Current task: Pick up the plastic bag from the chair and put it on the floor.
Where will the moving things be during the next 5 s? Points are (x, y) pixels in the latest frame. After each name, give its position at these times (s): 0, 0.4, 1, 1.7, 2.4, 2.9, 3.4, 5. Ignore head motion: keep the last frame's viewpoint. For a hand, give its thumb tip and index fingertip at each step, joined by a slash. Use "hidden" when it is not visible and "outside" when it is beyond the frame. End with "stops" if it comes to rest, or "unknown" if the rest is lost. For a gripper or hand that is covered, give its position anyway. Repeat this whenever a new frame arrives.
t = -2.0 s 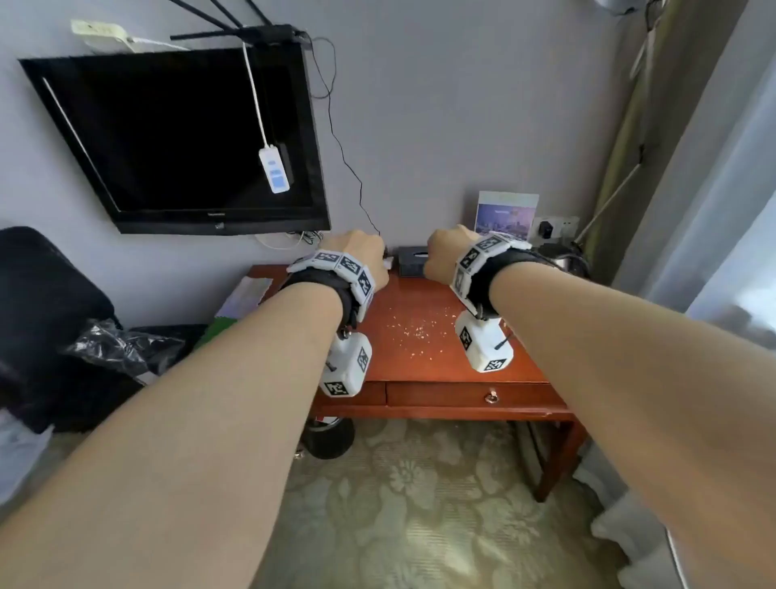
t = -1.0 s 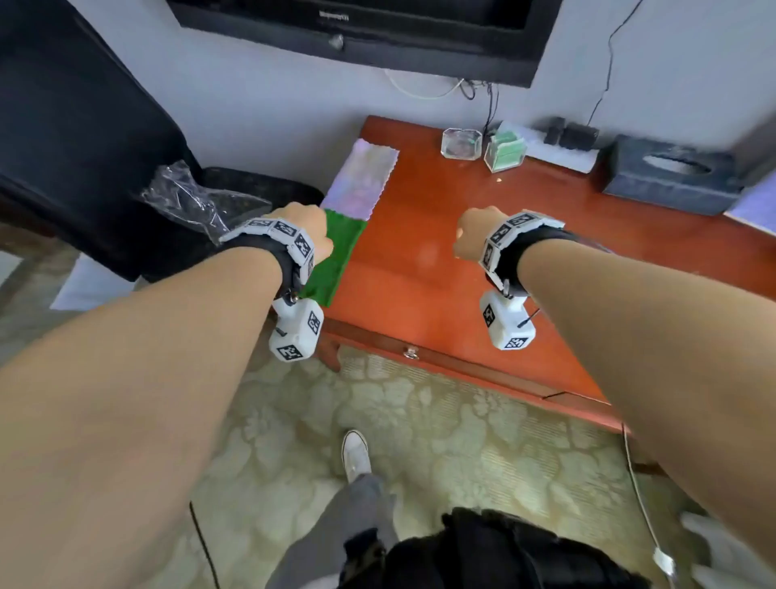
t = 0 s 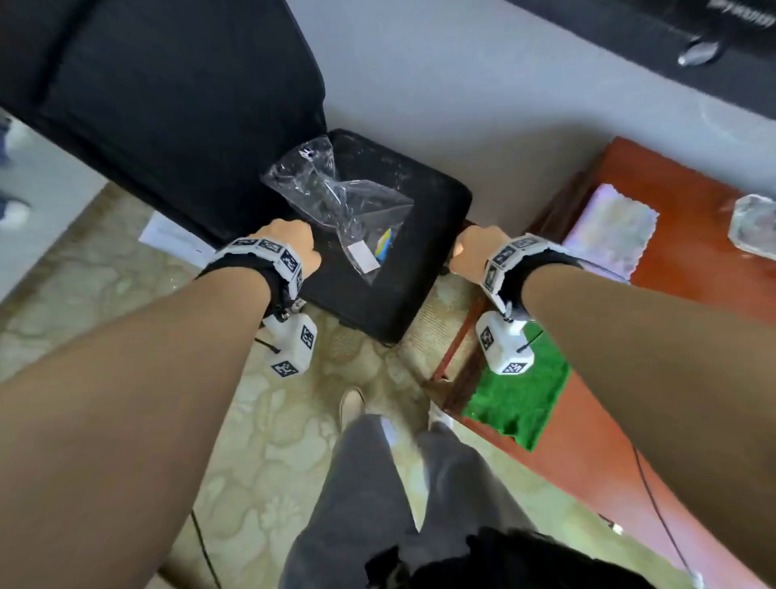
clear plastic bag: (339, 209) (342, 202) (341, 202) (353, 248) (365, 324) (366, 321) (368, 323) (550, 562)
green cloth: (521, 391) (521, 391) (521, 391) (521, 391) (521, 384) (533, 372) (523, 356) outside
left hand: (312, 252)/(303, 254) (300, 191)/(292, 167) (315, 189)/(322, 192) (383, 287)/(393, 285) (395, 361)/(404, 363) (396, 352)/(405, 352) (397, 354)/(405, 352) outside
right hand: (453, 262)/(464, 266) (422, 266)/(431, 272) (434, 283)/(433, 290) (490, 433)/(520, 385) (515, 472)/(508, 435) (544, 401)/(537, 389) (544, 367)/(555, 332) outside

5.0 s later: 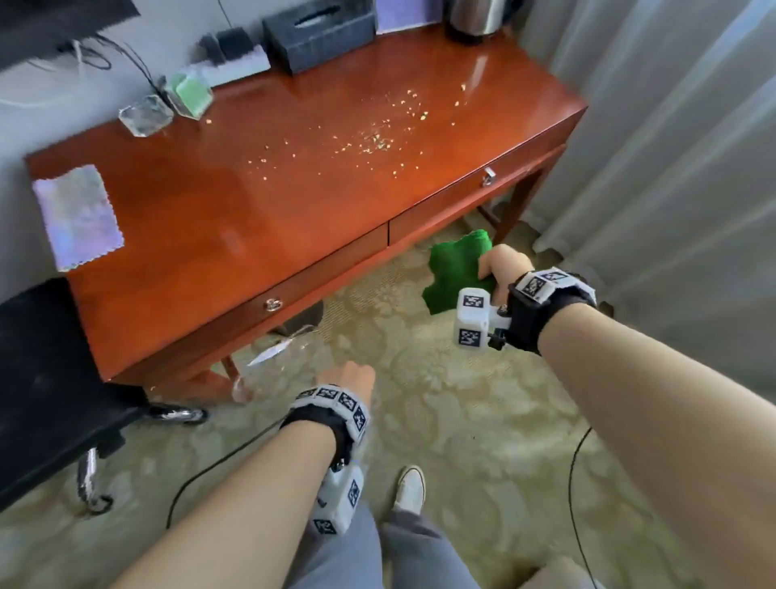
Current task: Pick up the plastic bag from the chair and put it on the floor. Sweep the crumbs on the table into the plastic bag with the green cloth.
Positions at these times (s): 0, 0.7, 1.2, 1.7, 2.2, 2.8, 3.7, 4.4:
clear plastic bag: (276, 362) (443, 251) (498, 219) (538, 207) (540, 191) (493, 188) (502, 189) (508, 191)
green cloth: (456, 270) (513, 251) (531, 218) (533, 193) (527, 175) (518, 148) (450, 70) (445, 122)
left hand: (349, 395)/(354, 395) (483, 246)/(481, 254) (523, 222)/(498, 226) (523, 237)/(521, 234) (478, 232)/(490, 220) (487, 206)/(500, 214) (491, 202)/(497, 211) (486, 198)/(494, 206)
right hand: (473, 272)/(474, 266) (524, 222)/(476, 210) (531, 185)/(534, 195) (555, 160)/(555, 171) (553, 138)/(555, 140) (542, 114)/(509, 103) (476, 49)/(463, 48) (470, 104)/(457, 104)

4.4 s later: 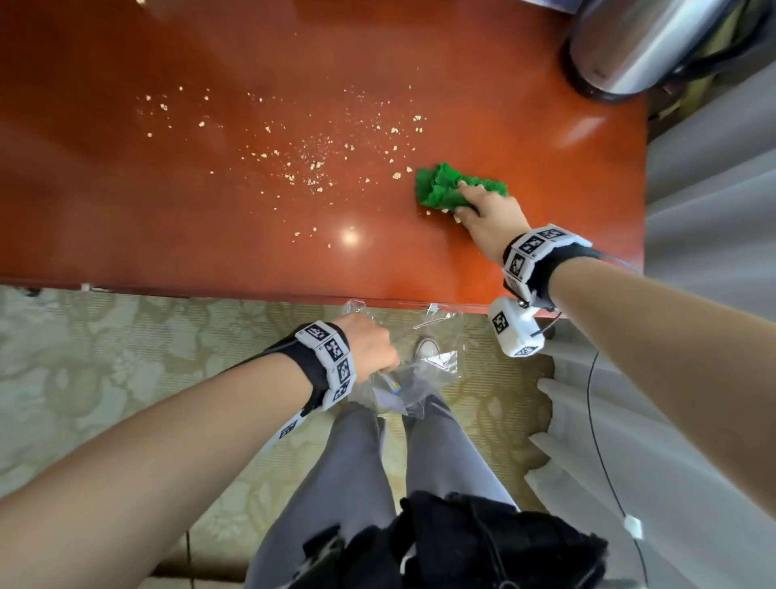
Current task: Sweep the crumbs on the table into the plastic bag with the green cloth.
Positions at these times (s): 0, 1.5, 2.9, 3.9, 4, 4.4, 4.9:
clear plastic bag: (406, 362) (395, 359) (392, 358) (386, 363) (387, 364) (383, 366) (361, 372)
green cloth: (451, 188) (464, 43) (391, 174) (380, 298) (385, 304) (415, 299) (412, 284)
left hand: (365, 354)/(377, 364) (349, 346)/(367, 359) (350, 336)/(366, 343) (342, 329)/(363, 338) (341, 329)/(361, 339) (337, 334)/(356, 343) (318, 353)/(336, 357)
right hand: (462, 207)/(458, 187) (485, 49)/(484, 44) (401, 182)/(397, 170) (399, 298)/(399, 289) (398, 297)/(400, 285) (420, 282)/(419, 283) (415, 259)/(418, 265)

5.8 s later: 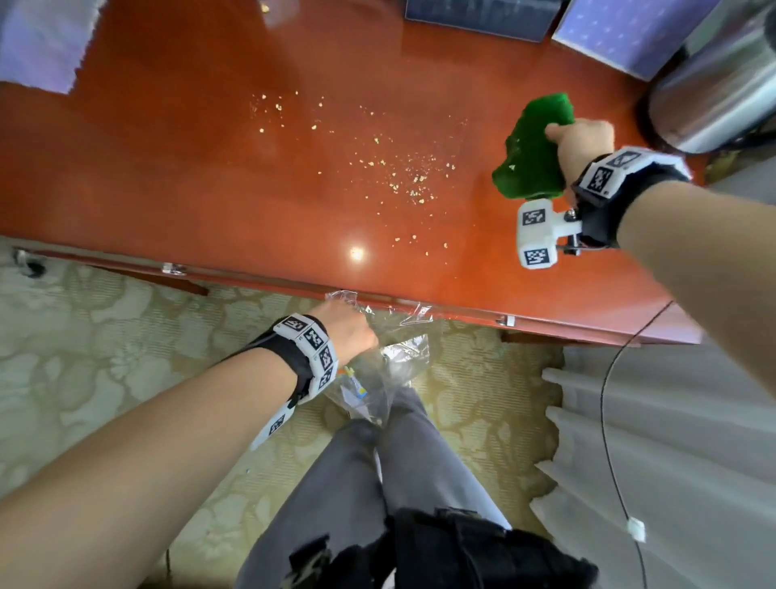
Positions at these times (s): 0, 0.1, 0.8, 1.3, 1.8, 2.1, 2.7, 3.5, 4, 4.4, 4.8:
clear plastic bag: (386, 358) (385, 355) (387, 350) (392, 356) (387, 366) (388, 367) (368, 384) (354, 359) (355, 327) (353, 329) (348, 329)
green cloth: (533, 152) (540, 105) (447, 106) (415, 228) (403, 316) (418, 310) (400, 328) (405, 266) (418, 24) (377, 81) (371, 159)
pale food crumbs: (400, 170) (400, 170) (403, 178) (357, 147) (353, 148) (353, 148) (353, 148) (353, 148) (353, 148) (353, 148) (296, 119)
left hand: (346, 343)/(355, 348) (343, 340)/(353, 348) (344, 333)/(356, 342) (352, 331)/(359, 339) (355, 331)/(371, 341) (355, 336)/(367, 345) (339, 349)/(353, 356) (321, 334)/(328, 342) (316, 316)/(321, 324) (307, 322)/(312, 328) (315, 325)/(316, 327)
right hand: (541, 130)/(543, 133) (548, 92)/(541, 86) (460, 113)/(453, 112) (422, 243)/(419, 220) (409, 311)/(408, 309) (427, 305)/(426, 315) (411, 318)/(407, 318) (417, 246)/(414, 245) (434, 29)/(422, 26) (373, 105)/(367, 89) (374, 180)/(371, 166)

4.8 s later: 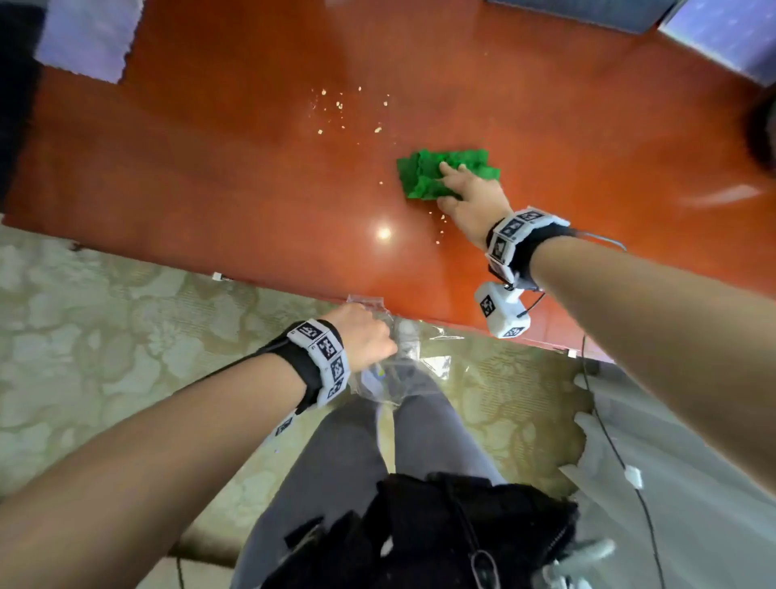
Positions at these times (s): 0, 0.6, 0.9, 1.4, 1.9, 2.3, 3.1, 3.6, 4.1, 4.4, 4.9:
clear plastic bag: (403, 356) (397, 374) (404, 375) (398, 380) (364, 389) (328, 381) (300, 350) (319, 331) (319, 334) (311, 340) (288, 359)
green cloth: (439, 172) (424, 270) (428, 317) (437, 329) (398, 347) (368, 346) (448, 172) (380, 57) (361, 107) (349, 192) (330, 311)
pale food crumbs: (358, 121) (350, 115) (350, 115) (350, 115) (350, 115) (350, 115) (350, 115) (350, 115) (335, 125) (312, 110) (315, 109)
left hand: (369, 350)/(369, 350) (372, 336)/(383, 344) (372, 335)/(381, 344) (361, 345)/(373, 355) (340, 347)/(350, 354) (301, 341)/(315, 349) (273, 323)/(277, 328) (275, 317)/(286, 325) (283, 316)/(292, 322) (279, 310)/(292, 318) (272, 316)/(286, 328)
right hand: (442, 198)/(437, 179) (432, 290)/(430, 262) (443, 314)/(445, 321) (444, 314)/(449, 318) (409, 337)/(407, 330) (390, 337)/(381, 333) (468, 154)/(480, 150) (396, 58)/(390, 45) (366, 119)/(374, 99) (355, 207)/(359, 185) (335, 303)/(339, 308)

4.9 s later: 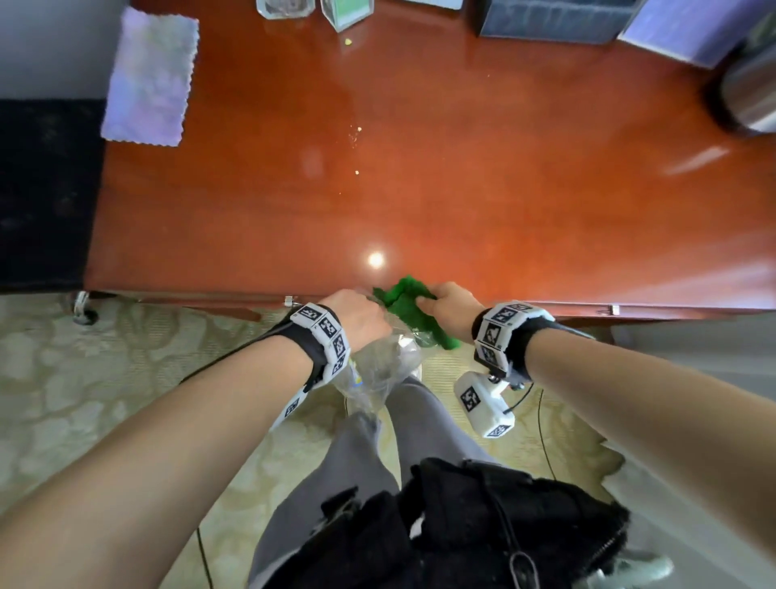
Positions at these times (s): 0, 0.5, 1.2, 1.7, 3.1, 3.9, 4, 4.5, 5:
clear plastic bag: (382, 358) (391, 365) (358, 357) (349, 330) (352, 294) (360, 310) (362, 314) (362, 336) (365, 338)
green cloth: (412, 307) (427, 322) (430, 245) (442, 95) (350, 13) (333, 116) (336, 133) (348, 184) (358, 126)
pale food crumbs: (356, 141) (356, 141) (356, 141) (356, 141) (356, 141) (348, 144) (346, 157) (349, 203) (359, 199)
left hand: (362, 321)/(372, 332) (361, 340)/(373, 345) (322, 335)/(345, 340) (302, 290)/(313, 307) (302, 246)/(324, 264) (309, 263)/(334, 277) (314, 272)/(338, 284) (321, 335)/(330, 332) (324, 337)/(328, 339)
right hand: (418, 298)/(417, 304) (430, 304)/(430, 311) (439, 224)/(433, 220) (459, 53)/(457, 60) (351, 16)/(353, 24) (341, 107)/(339, 114) (344, 123)/(341, 129) (356, 179)/(352, 178) (372, 123)/(369, 122)

